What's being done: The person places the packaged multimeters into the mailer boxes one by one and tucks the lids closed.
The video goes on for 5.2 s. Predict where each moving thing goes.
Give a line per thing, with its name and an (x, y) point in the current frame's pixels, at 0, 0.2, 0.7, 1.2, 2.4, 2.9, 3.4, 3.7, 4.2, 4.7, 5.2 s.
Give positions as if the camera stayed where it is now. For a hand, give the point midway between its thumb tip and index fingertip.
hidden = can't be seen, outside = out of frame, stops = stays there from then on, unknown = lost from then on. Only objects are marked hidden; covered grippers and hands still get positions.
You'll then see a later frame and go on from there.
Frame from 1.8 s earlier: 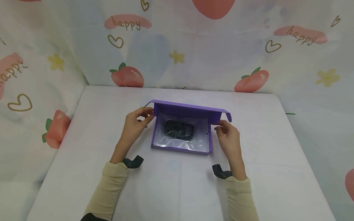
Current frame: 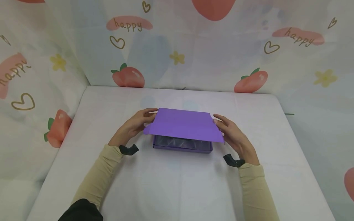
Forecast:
left hand: (163, 113) (164, 114) (164, 117) (164, 118) (168, 124) (171, 127) (185, 137) (185, 137) (190, 139) stops
right hand: (220, 117) (219, 120) (217, 123) (216, 125) (215, 130) (216, 133) (218, 135) (222, 145) (220, 153) stops

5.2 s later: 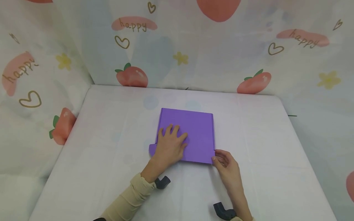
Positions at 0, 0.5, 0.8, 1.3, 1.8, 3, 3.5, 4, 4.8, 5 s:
left hand: (192, 139) (192, 139) (188, 135) (167, 140) (164, 145) stops
right hand: (220, 154) (220, 153) (220, 148) (200, 148) (196, 148) (197, 148) (197, 148) (197, 149) (212, 150) (216, 152)

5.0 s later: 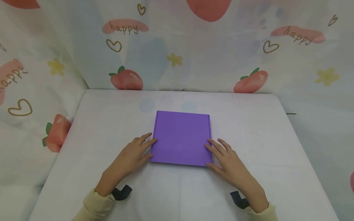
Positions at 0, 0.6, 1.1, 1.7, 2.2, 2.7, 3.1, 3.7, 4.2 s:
left hand: (161, 147) (162, 148) (162, 149) (162, 148) (174, 147) (176, 148) (176, 147) (168, 145) (167, 145)
right hand: (212, 154) (212, 155) (212, 156) (212, 154) (205, 153) (204, 152) (203, 151) (210, 148) (210, 149)

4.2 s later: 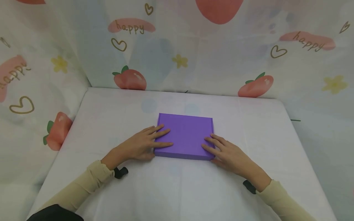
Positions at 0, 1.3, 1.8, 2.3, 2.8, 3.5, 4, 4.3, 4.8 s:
left hand: (169, 148) (167, 114) (166, 113) (170, 113) (170, 112) (167, 114) (164, 132) (164, 136) (164, 138)
right hand: (213, 153) (220, 119) (218, 116) (217, 116) (216, 115) (217, 118) (218, 134) (220, 141) (219, 141)

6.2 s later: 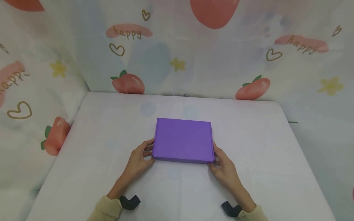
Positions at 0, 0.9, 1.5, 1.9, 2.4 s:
left hand: (161, 149) (181, 153) stops
right hand: (218, 154) (199, 155) stops

